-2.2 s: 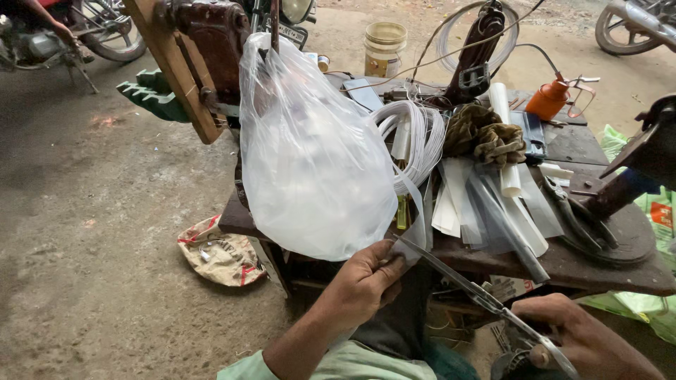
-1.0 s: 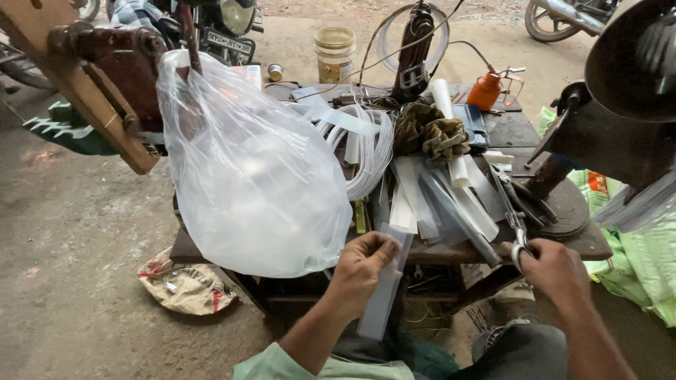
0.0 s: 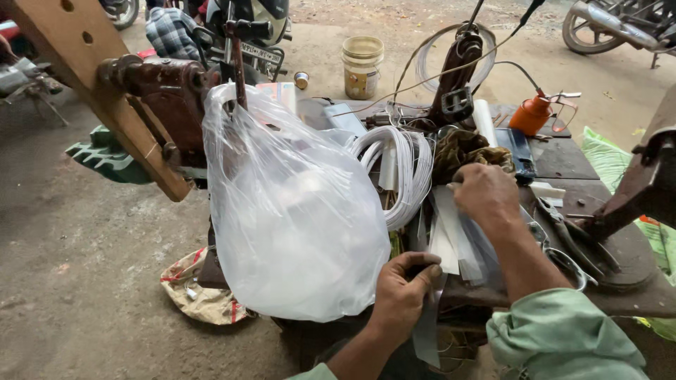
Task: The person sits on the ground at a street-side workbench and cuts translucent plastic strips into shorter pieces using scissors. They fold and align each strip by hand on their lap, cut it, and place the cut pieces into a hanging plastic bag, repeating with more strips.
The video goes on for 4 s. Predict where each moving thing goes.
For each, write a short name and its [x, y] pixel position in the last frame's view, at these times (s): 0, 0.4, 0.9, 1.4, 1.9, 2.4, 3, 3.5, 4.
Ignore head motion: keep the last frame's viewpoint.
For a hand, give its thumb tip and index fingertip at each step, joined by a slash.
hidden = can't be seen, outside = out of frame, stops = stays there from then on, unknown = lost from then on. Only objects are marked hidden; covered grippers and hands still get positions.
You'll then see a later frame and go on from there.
short translucent template strip: [428, 317] [423, 276] [410, 309] outside outside outside outside outside outside
long translucent plastic strip: [343, 132] [343, 132] [399, 175] [408, 292] [420, 278] [407, 261] [404, 262] [409, 255] [410, 254]
left hand: [437, 267]/[438, 262] [426, 264]/[428, 270] [412, 277]/[418, 285] [472, 359]/[482, 366] [489, 351]/[493, 355] [454, 343]/[437, 315] [461, 361]/[420, 309] [464, 364]/[453, 336] [461, 357]/[453, 335]
right hand: [452, 188]/[462, 183] [324, 111]/[331, 93] [428, 196]/[419, 184] outside outside outside outside outside outside

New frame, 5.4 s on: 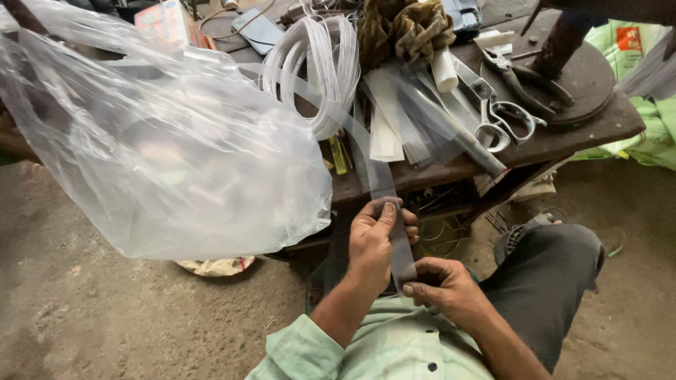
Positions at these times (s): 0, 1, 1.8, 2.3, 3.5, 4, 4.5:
large metal scissors: [485, 97] [504, 105] [446, 258] [431, 253] [427, 69] stops
short translucent template strip: [399, 245] [363, 249] [331, 273] [330, 275] [381, 209] [376, 202] [366, 169]
long translucent plastic strip: [361, 142] [335, 118] [318, 123] [316, 125] [322, 106] stops
cut translucent plastic piece: hidden hidden hidden hidden [412, 210] [429, 91] hidden
left hand: [390, 202]/[398, 203] [368, 203]/[378, 213] [350, 212]/[360, 226] [352, 213]/[360, 226] [381, 154]/[387, 146] [364, 155]/[367, 156] [346, 131]/[349, 129]
right hand: [405, 289]/[404, 283] [518, 129]/[538, 120] [494, 287]/[481, 257] [481, 288]/[472, 255] [430, 187]/[426, 182] [434, 77]/[462, 55] [375, 140]/[373, 143]

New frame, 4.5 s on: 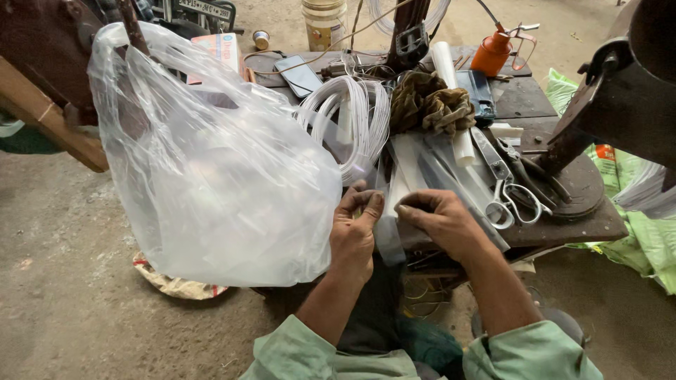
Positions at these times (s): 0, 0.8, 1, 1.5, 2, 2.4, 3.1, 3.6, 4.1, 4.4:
large metal scissors: [502, 174] [502, 174] [502, 174] [502, 174] [502, 174] [502, 174] [521, 184] [533, 216] [468, 297] [498, 271]
short translucent template strip: [389, 234] [392, 250] [394, 251] [393, 251] [405, 273] [406, 278] [392, 301] [385, 310] [364, 321] [375, 318]
long translucent plastic strip: [364, 174] [353, 177] [353, 175] [356, 175] [365, 202] [368, 205] [363, 217] [362, 222] [353, 226] [351, 230]
left hand: [377, 195]/[378, 194] [371, 192]/[360, 183] [374, 196]/[344, 172] [372, 197]/[378, 194] [377, 218]/[388, 219] [383, 225]/[392, 225] [373, 242]/[382, 241] [370, 249]/[380, 250] [362, 260]/[373, 263] [368, 262]/[380, 264]
right hand: [402, 210]/[397, 210] [408, 273]/[403, 265] [408, 267]/[403, 266] [410, 266]/[405, 270] [422, 293]/[417, 300] [423, 300]/[419, 307] [520, 205]/[521, 196] [535, 251]/[532, 250] [518, 327]/[499, 294] [550, 315]/[541, 291]

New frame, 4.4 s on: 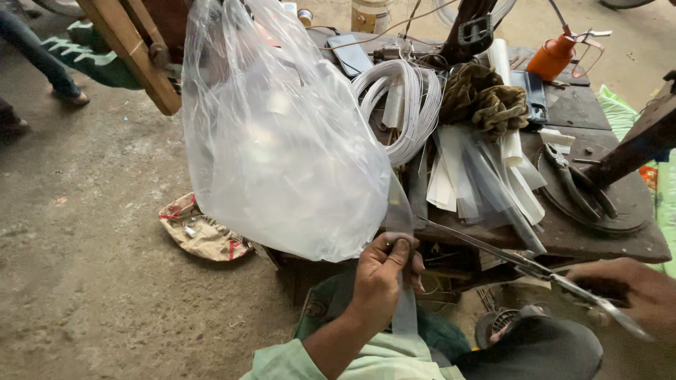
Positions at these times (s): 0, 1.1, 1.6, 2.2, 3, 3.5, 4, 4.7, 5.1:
large metal scissors: [537, 270] [525, 263] [537, 251] [546, 179] [532, 179] stops
short translucent template strip: [405, 296] [417, 312] [409, 303] [449, 250] [433, 247] [411, 244] [404, 226] [451, 272] [468, 295]
long translucent plastic strip: [397, 206] [406, 208] [362, 78] [362, 78] [362, 78] [353, 55] [490, 37] [429, 185] [427, 176]
cut translucent plastic piece: hidden hidden [411, 283] [453, 236] [508, 171] hidden hidden hidden hidden
left hand: [405, 242]/[416, 246] [421, 253]/[431, 263] [414, 251]/[424, 258] [460, 217]/[464, 203] [432, 193]/[436, 201] [421, 200]/[422, 204] [404, 185]/[406, 191] [446, 226]/[452, 224] [467, 246]/[475, 247]
right hand: [576, 325]/[569, 301] [582, 306]/[586, 291] [574, 291]/[573, 280] [546, 204]/[562, 190] [504, 168]/[512, 168] [352, 61]/[350, 43] [629, 52]/[641, 52] [461, 333]/[474, 324] [451, 309]/[444, 300]

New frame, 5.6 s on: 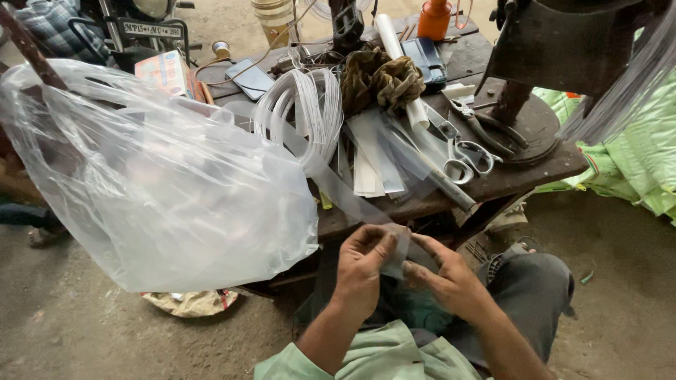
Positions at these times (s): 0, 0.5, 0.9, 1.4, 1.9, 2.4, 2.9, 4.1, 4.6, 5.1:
large metal scissors: [451, 137] [451, 137] [451, 137] [451, 137] [451, 137] [451, 137] [451, 137] [456, 133] [520, 138] [468, 258]
short translucent template strip: [396, 259] [392, 268] [392, 273] [383, 273] [385, 271] [386, 268] [385, 266] [364, 282] [356, 291] [345, 295]
long translucent plastic strip: [333, 185] [346, 169] [347, 178] [349, 186] [346, 185] [346, 184] [345, 182] [339, 167] [339, 170] [339, 177]
left hand: [392, 238]/[396, 235] [382, 230]/[379, 227] [385, 230]/[377, 217] [373, 227]/[376, 224] [370, 226]/[375, 226] [367, 225]/[376, 226] [367, 226]/[376, 226] [354, 223]/[363, 221] [355, 226]/[363, 221] [353, 232]/[359, 229]
right hand: [410, 270]/[403, 246] [410, 277]/[399, 269] [400, 285]/[396, 291] [392, 292]/[393, 301] [394, 290]/[396, 304] [395, 288]/[394, 303] [394, 291]/[391, 302] [459, 171]/[471, 149] [539, 179]/[561, 165] [484, 299]/[476, 294]

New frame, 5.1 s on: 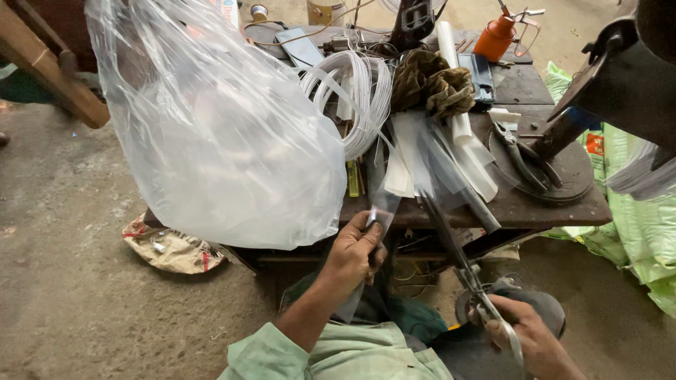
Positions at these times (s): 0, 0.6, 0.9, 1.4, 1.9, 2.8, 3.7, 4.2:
large metal scissors: [470, 280] [462, 266] [461, 264] [464, 267] [473, 267] [434, 268] [502, 196] [496, 152]
short translucent template strip: [357, 285] [348, 278] [346, 276] [348, 277] [354, 277] [350, 276] [343, 277] [387, 226]
long translucent plastic strip: [380, 169] [387, 172] [386, 170] [381, 156] [372, 175] [344, 106] stops
cut translucent plastic piece: hidden hidden hidden hidden hidden [367, 252] [348, 261] [414, 236]
left hand: [379, 225]/[386, 224] [381, 232]/[389, 231] [378, 233]/[388, 231] [380, 232]/[392, 230] [388, 237]/[395, 237] [366, 258]/[377, 247] [351, 240]/[355, 251] [398, 183]/[401, 174]
right hand: [486, 321]/[476, 315] [490, 311]/[472, 302] [489, 311]/[471, 299] [484, 309]/[474, 301] [500, 307]/[494, 302] [472, 300]/[457, 272] [497, 233]/[496, 246] [466, 194]/[465, 183]

